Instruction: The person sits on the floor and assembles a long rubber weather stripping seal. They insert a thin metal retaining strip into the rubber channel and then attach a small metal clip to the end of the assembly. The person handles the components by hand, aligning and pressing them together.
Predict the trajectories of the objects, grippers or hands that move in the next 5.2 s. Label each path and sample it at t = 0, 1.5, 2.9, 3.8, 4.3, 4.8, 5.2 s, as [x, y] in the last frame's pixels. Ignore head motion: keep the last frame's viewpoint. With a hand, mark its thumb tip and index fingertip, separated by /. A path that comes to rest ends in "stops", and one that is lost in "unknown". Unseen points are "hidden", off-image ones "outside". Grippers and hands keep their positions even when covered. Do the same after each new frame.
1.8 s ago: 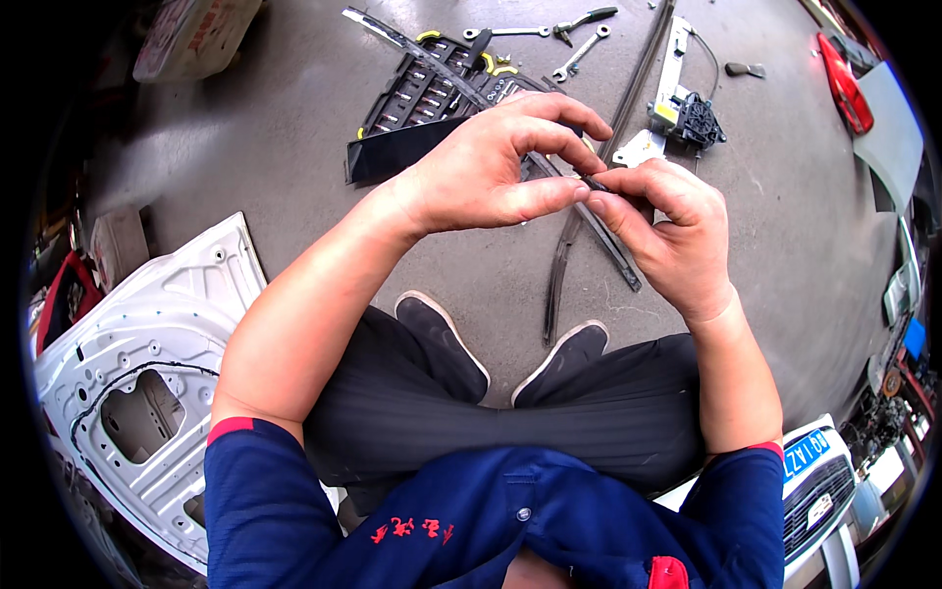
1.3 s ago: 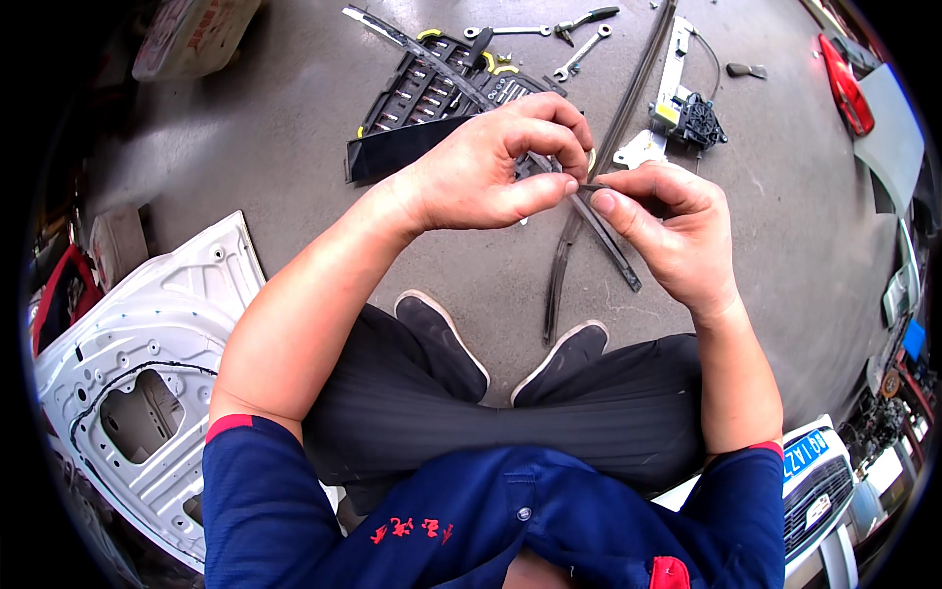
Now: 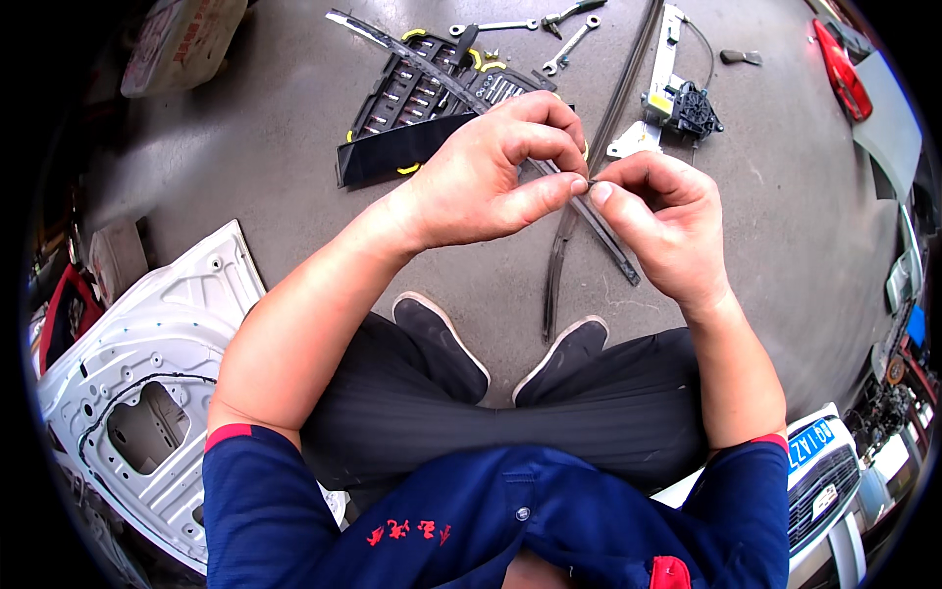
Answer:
left hand: [577, 190]/[568, 183] [565, 186]/[565, 175] [561, 181]/[568, 176] [565, 178]/[564, 174] [571, 182]/[562, 175] [576, 190]/[564, 178] [573, 169]/[567, 168]
right hand: [590, 191]/[591, 185] [599, 191]/[600, 184] [612, 191]/[610, 190] [626, 173]/[615, 151] [612, 179]/[605, 161] [595, 177]/[587, 170] [638, 139]/[606, 123]

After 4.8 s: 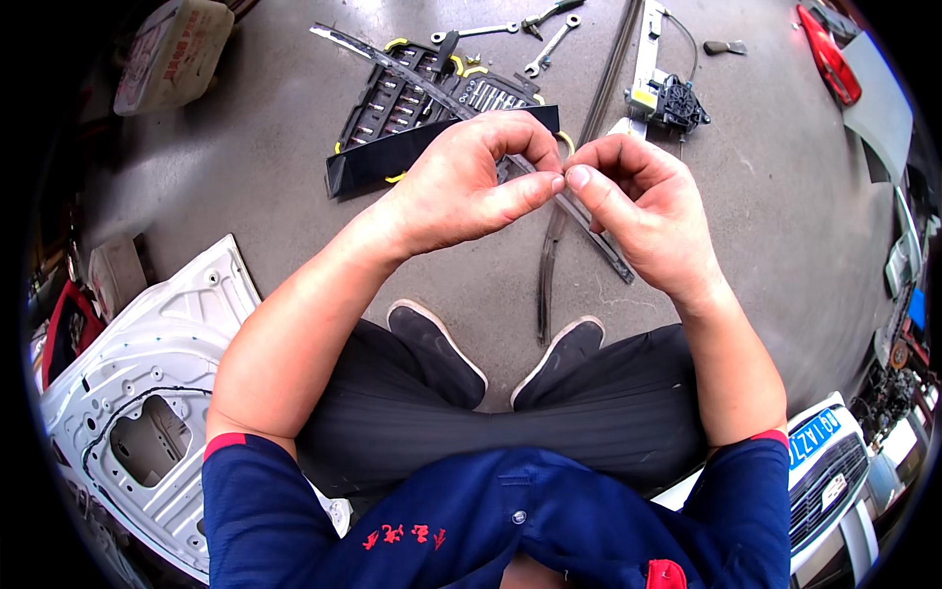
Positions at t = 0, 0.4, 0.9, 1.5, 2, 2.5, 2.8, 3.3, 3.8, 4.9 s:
long black weather strip molding: [464, 112] [464, 112] [464, 112] [464, 112] [464, 112] [464, 112] [464, 112] [464, 112] [491, 151] [494, 142]
thin black flexible strip: [565, 177] [558, 176] [550, 175] [542, 160] [544, 156] [537, 167] [539, 130] [493, 129] stops
left hand: [556, 187]/[543, 175] [551, 166]/[546, 165] [550, 164]/[549, 162] [532, 124]/[541, 122] [505, 112]/[554, 120] [529, 145]/[538, 134] [499, 95]/[504, 91] [458, 100]/[452, 92] [458, 105]/[454, 101] [447, 101]/[437, 101]
right hand: [573, 173]/[566, 166] [613, 131]/[583, 118] [562, 184]/[552, 169] [539, 189]/[534, 161] [549, 176]/[535, 162] [551, 179]/[534, 172] [551, 126]/[524, 142] [514, 147]/[503, 130] [511, 152]/[494, 132] [509, 147]/[488, 127]

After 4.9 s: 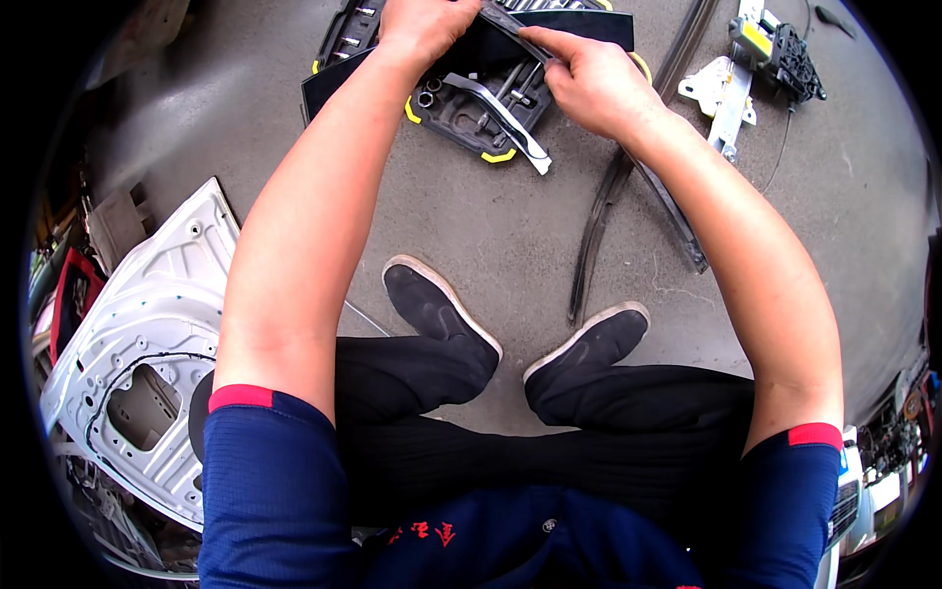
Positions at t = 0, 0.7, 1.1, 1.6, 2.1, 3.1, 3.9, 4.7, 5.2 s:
long black weather strip molding: [512, 29] [506, 23] [500, 22] [493, 18] [502, 13] hidden hidden hidden hidden
thin black flexible strip: [527, 44] [532, 49] [529, 49] [530, 50] [533, 51] [489, 14] hidden hidden hidden
left hand: [470, 0]/[456, 0] outside outside outside/[467, 1] outside unknown
right hand: [558, 65]/[528, 35] [549, 59]/[522, 29] [548, 62]/[523, 32] [543, 63]/[522, 31] [537, 63]/[522, 30] [547, 144]/outside unknown

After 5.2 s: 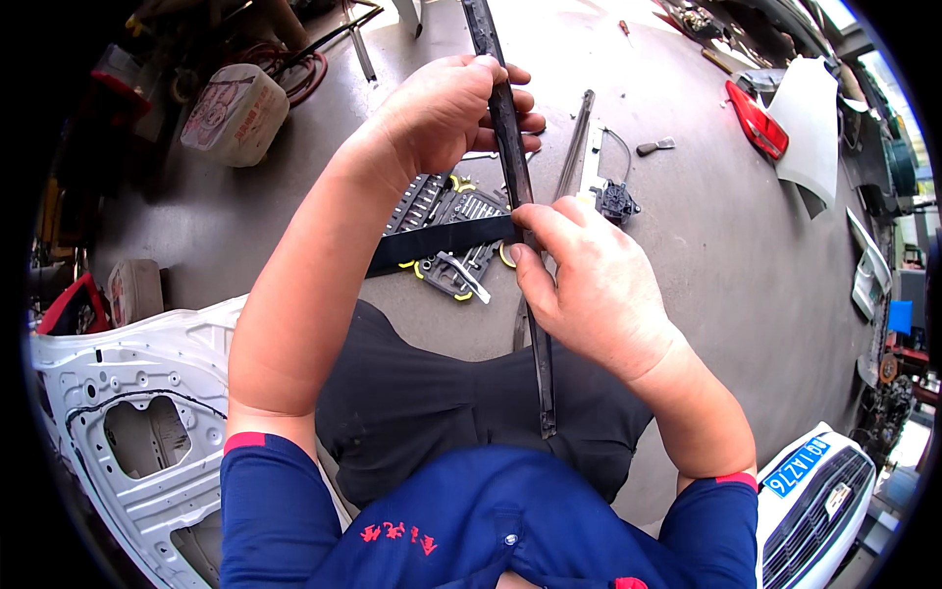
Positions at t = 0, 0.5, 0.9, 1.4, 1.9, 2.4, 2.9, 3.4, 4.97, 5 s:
long black weather strip molding: [508, 140] [559, 162] [552, 161] [559, 162] [561, 160] [564, 153] [564, 167] [573, 169] [575, 184] [578, 185]
thin black flexible strip: [521, 209] [560, 242] [560, 241] [561, 238] [570, 247] [576, 245] [575, 253] [575, 258] [570, 271] [572, 272]
left hand: [501, 68]/[525, 81] [563, 184]/[574, 160] [558, 178]/[559, 159] [562, 170]/[570, 151] [561, 168]/[566, 163] [560, 167]/[573, 170] [562, 197]/[572, 183] [567, 197]/[574, 180] [569, 216]/[583, 193] [573, 218]/[587, 196]
right hand: [529, 252]/[534, 227] [572, 261]/[566, 221] [576, 275]/[572, 232] [572, 293]/[568, 262] [572, 261]/[581, 227] [589, 262]/[574, 205] [589, 278]/[575, 217] [578, 285]/[583, 216] [573, 305]/[577, 244] [574, 305]/[580, 245]

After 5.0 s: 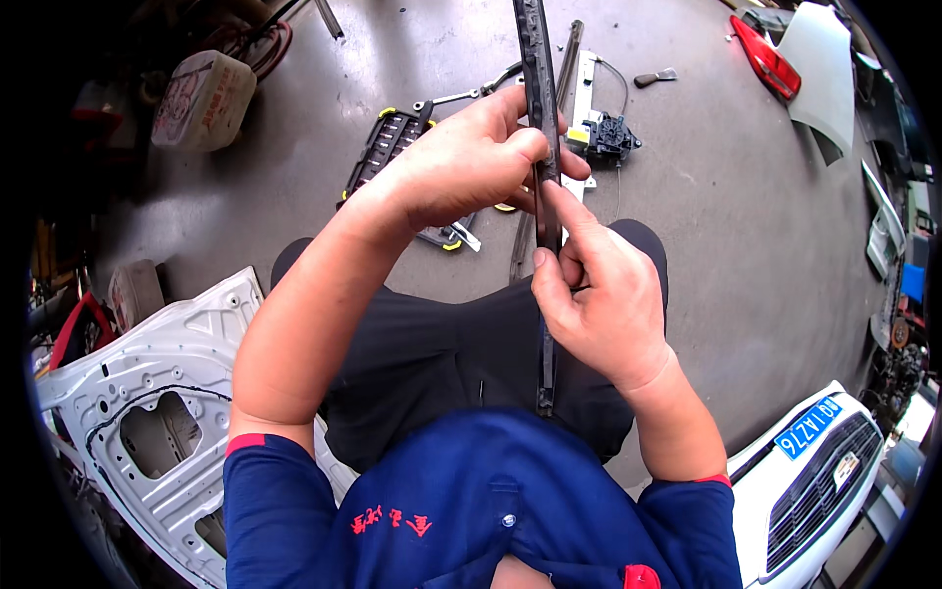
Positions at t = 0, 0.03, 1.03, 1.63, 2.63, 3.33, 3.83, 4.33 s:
long black weather strip molding: [543, 115] [547, 116] [547, 129] [545, 141] [538, 154] [542, 156] [546, 156] [551, 156]
thin black flexible strip: [546, 218] [548, 219] [545, 239] [543, 247] [541, 259] [541, 251] [551, 245] [550, 252]
left hand: [538, 152]/[558, 125] [543, 155]/[563, 129] [537, 169]/[552, 136] [538, 197]/[548, 144] [531, 191]/[552, 186] [537, 195]/[543, 190] [542, 191]/[555, 191] [548, 222]/[563, 185]
right hand: [552, 257]/[551, 186] [553, 257]/[554, 187] [563, 264]/[556, 219] [557, 272]/[552, 231] [541, 292]/[555, 240] [551, 286]/[554, 248] [568, 263]/[574, 251] [564, 264]/[568, 258]

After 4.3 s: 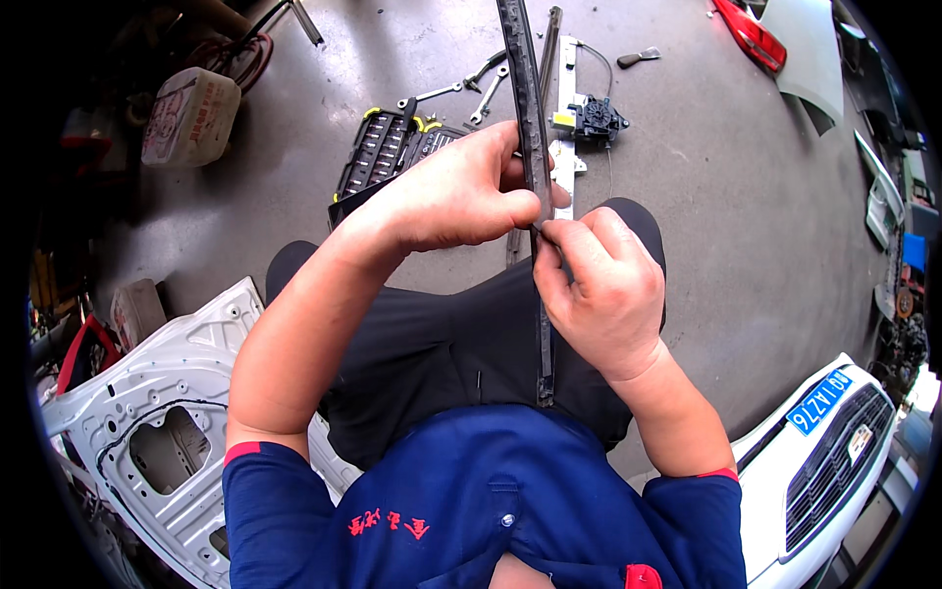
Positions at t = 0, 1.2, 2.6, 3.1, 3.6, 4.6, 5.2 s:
long black weather strip molding: [533, 135] [533, 153] [547, 154] [548, 153] [547, 156] [535, 163] [536, 169]
thin black flexible strip: [540, 233] [541, 239] [548, 240] [547, 240] [546, 238] [541, 248] [546, 252]
left hand: [535, 202]/[549, 165] [537, 193]/[524, 158] [544, 204]/[549, 168] [541, 205]/[550, 164] [525, 210]/[543, 176] [529, 205]/[529, 174] [535, 244]/[549, 195]
right hand: [555, 243]/[557, 237] [554, 278]/[547, 253] [562, 246]/[570, 240] [561, 261]/[561, 255] [562, 274]/[558, 262] [555, 286]/[551, 267] [554, 294]/[547, 272]

